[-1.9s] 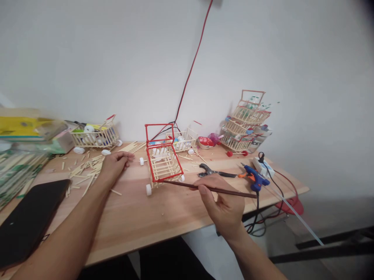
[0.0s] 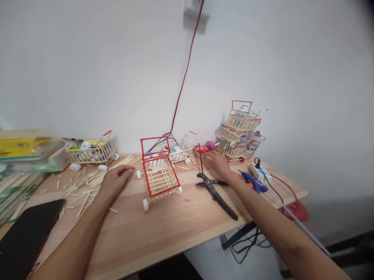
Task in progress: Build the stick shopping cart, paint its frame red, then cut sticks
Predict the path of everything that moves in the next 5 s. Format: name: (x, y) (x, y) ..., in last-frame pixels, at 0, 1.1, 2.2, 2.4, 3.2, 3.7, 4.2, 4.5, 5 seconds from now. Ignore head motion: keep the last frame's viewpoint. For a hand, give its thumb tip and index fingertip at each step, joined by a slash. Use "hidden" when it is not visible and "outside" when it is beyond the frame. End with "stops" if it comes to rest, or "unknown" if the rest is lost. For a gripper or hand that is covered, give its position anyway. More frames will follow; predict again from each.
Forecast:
stick shopping cart with red rim and white wheels: (160, 174) (160, 174) (160, 174) (160, 174) (159, 175) (156, 179) (158, 182) (156, 184) (162, 182)
left hand: (133, 170)/(134, 170) (134, 171)/(134, 171) (134, 171)/(134, 172) (133, 171)/(134, 172) (132, 174)/(131, 173) (147, 210)/(144, 191) (142, 213)/(134, 191) (126, 199)/(125, 186) (141, 190)/(143, 181)
right hand: (207, 158)/(205, 155) (198, 158)/(200, 162) (201, 155)/(203, 153) (202, 154)/(204, 154) (178, 196)/(173, 186) (172, 199)/(170, 194) (174, 203)/(173, 199) (172, 207)/(172, 202) (180, 193)/(175, 188)

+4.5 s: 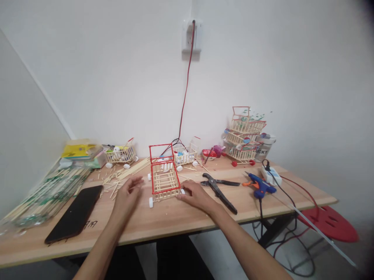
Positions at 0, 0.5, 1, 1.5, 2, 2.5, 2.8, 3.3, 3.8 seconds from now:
stick shopping cart with red rim and white wheels: (165, 177) (170, 177) (175, 177) (177, 181) (175, 181) stops
left hand: (142, 185)/(142, 178) (154, 182)/(156, 176) (157, 189)/(158, 186) (151, 182)/(154, 176) (153, 182)/(157, 178) (158, 198)/(157, 198) (165, 194)/(161, 189) (161, 186)/(161, 186) (163, 188)/(163, 186)
right hand: (177, 196)/(177, 193) (185, 187)/(180, 183) (187, 180)/(184, 170) (191, 183)/(187, 183) (188, 193)/(191, 197) (191, 177)/(188, 175) (188, 190)/(187, 187) (183, 193)/(182, 186) (184, 191)/(181, 185)

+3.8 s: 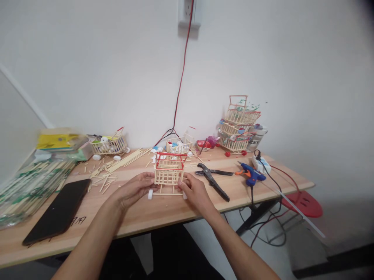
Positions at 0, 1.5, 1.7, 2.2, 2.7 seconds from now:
stick shopping cart with red rim and white wheels: (169, 170) (171, 169) (170, 168) (174, 163) (226, 143)
left hand: (158, 180)/(157, 178) (147, 176)/(145, 176) stops
right hand: (179, 182)/(176, 176) (185, 180)/(184, 179) (183, 178)/(184, 177) (189, 170)/(189, 173) (238, 152)/(240, 154)

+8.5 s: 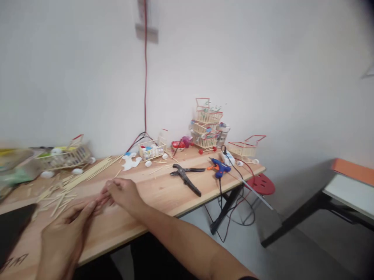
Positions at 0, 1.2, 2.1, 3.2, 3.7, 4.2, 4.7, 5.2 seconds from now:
right hand: (101, 183)/(101, 193) (99, 189)/(101, 195) (105, 184)/(105, 186) (110, 178)/(110, 186) (117, 173)/(103, 189) (104, 187)/(97, 198) (104, 182)/(101, 196) (110, 179)/(106, 187)

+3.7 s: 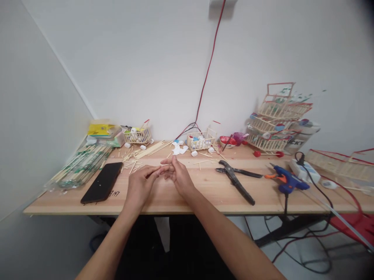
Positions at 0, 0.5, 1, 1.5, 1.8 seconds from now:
left hand: (162, 171)/(165, 170) (162, 174)/(160, 172) (161, 173)/(159, 172) (158, 170)/(154, 173) (159, 169)/(151, 171)
right hand: (174, 153)/(162, 163) (164, 162)/(158, 169) (166, 158)/(161, 168) (169, 157)/(164, 162) (166, 160)/(164, 163)

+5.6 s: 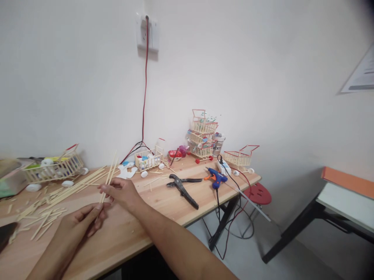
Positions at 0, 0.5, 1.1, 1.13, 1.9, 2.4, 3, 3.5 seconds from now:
small bunch of long wooden sticks: (108, 184) (107, 192) (116, 186) (116, 186) (115, 186) (114, 186) (111, 188) (108, 191)
right hand: (98, 187)/(102, 192) (102, 187)/(101, 193) (113, 179)/(113, 183) (113, 179)/(113, 183) (110, 181)/(112, 188) (110, 183)/(112, 189) (104, 188)/(108, 194) (100, 193)/(104, 199)

